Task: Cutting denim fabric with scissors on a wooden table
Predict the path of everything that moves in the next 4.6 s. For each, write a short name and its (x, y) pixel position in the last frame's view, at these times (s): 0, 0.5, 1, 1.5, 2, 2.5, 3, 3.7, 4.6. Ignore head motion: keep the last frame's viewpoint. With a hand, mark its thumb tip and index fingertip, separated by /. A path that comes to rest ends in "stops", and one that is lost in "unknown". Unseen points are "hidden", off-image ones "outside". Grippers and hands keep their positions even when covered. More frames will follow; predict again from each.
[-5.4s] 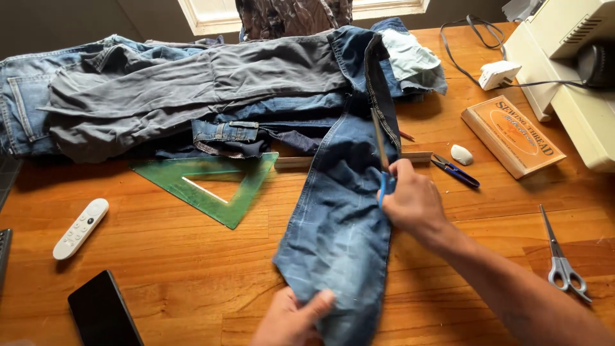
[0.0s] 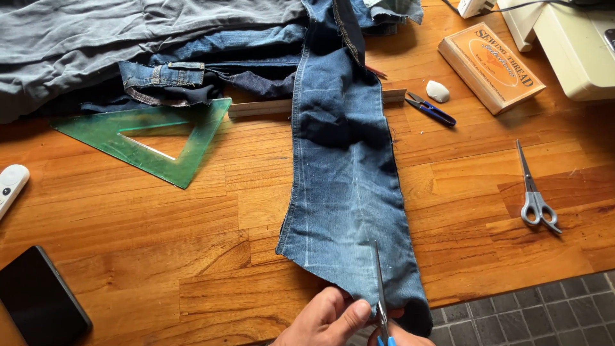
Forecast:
blue-handled scissors: (382, 312) (383, 309) (385, 302) (378, 286) (353, 259) (361, 245) (475, 235) (338, 105) (420, 40)
blue denim leg piece with chalk marks: (346, 159) (345, 158) (342, 151) (337, 127) (333, 120) (334, 114) (337, 134) (310, 129) (325, 95)
left hand: (363, 307)/(359, 310) (364, 310)/(354, 317) (383, 264)/(384, 269) (363, 241)/(376, 234) (333, 204)/(341, 191) (339, 206)/(336, 179) (322, 145)/(290, 162) (278, 164)/(287, 167) (325, 205)/(305, 186)

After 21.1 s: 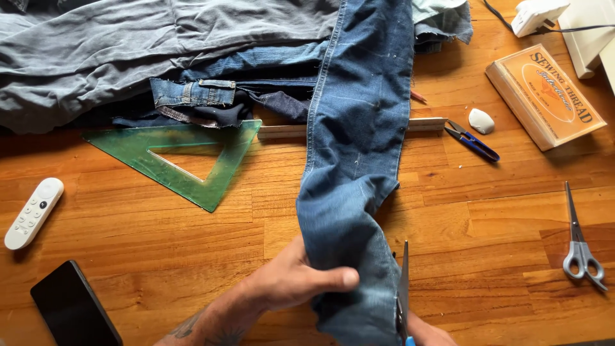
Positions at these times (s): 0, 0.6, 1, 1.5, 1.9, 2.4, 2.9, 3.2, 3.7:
blue-handled scissors: hidden (387, 307) (383, 305) (381, 311) (379, 311) (379, 311) (374, 311) (374, 311) (377, 306)
left hand: (355, 278)/(362, 255) (365, 308)/(368, 259) (369, 284)/(360, 260) (370, 288)/(356, 265) (368, 285)/(357, 257) (367, 289)/(357, 269) (363, 297)/(358, 274) (361, 274)/(351, 261) (363, 280)/(350, 269)

